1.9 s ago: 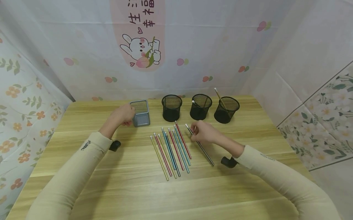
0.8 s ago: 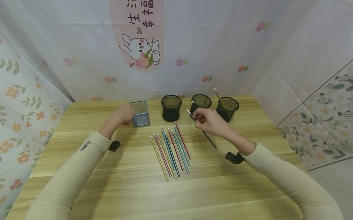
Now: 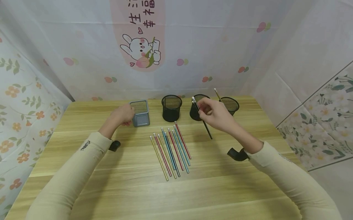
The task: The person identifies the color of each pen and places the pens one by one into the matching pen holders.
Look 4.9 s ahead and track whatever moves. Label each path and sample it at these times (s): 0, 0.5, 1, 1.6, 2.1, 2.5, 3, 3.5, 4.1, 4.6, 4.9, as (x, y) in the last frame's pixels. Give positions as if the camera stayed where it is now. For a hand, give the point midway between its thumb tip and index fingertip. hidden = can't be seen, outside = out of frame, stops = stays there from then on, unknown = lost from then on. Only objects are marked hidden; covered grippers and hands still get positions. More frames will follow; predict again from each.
black pencil: (202, 119) (207, 108) (214, 96) (213, 92) (208, 98) (205, 102) (202, 105) (201, 106) stops
right hand: (200, 110) (207, 100) (216, 88) (219, 84) (213, 90) (208, 96) (205, 100) (203, 103) (204, 104) (203, 106) (202, 108)

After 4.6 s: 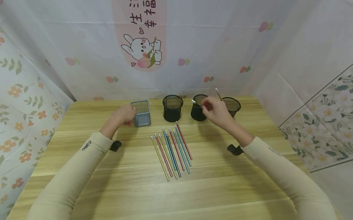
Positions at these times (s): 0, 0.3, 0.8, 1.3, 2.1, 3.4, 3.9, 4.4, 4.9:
right hand: (204, 106) (203, 108) (201, 113) (197, 120) (190, 130) (185, 137) stops

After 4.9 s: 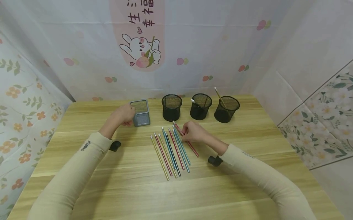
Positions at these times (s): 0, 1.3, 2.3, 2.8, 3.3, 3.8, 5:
red pencil: (186, 139) (189, 135) (191, 130) (190, 128) (187, 123) (184, 118) (178, 105)
right hand: (185, 137) (191, 133) (193, 129) (191, 127) (189, 124) (186, 119) (180, 106)

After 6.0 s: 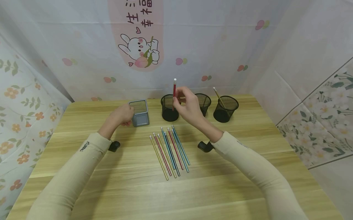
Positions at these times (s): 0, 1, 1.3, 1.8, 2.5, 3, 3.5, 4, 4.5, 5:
red pencil: (174, 96) (167, 104) stops
right hand: (176, 97) (166, 100) (166, 102) (168, 105) (171, 107) (171, 108) (173, 112) (174, 116) (177, 120) (179, 126)

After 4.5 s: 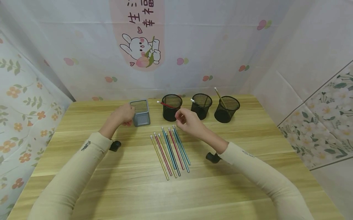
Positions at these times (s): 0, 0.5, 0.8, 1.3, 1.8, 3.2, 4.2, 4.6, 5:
light blue pencil: (182, 145) (182, 145) (182, 145) (182, 145) (183, 146) (185, 145) (188, 143) (185, 140) (182, 136)
right hand: (178, 120) (180, 126) (180, 129) (180, 137) (181, 139) (184, 141) (185, 137) (183, 134) (182, 130)

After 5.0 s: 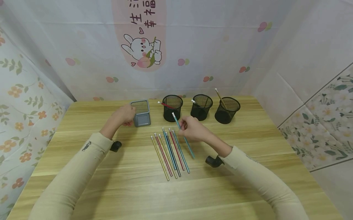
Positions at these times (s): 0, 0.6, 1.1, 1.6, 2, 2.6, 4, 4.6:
light blue pencil: (183, 136) (179, 130) (172, 124) (165, 119) (161, 114) (154, 108) (141, 113) (142, 117)
right hand: (182, 130) (179, 125) (174, 122) (167, 117) (163, 114) (157, 109) (142, 109) (143, 113)

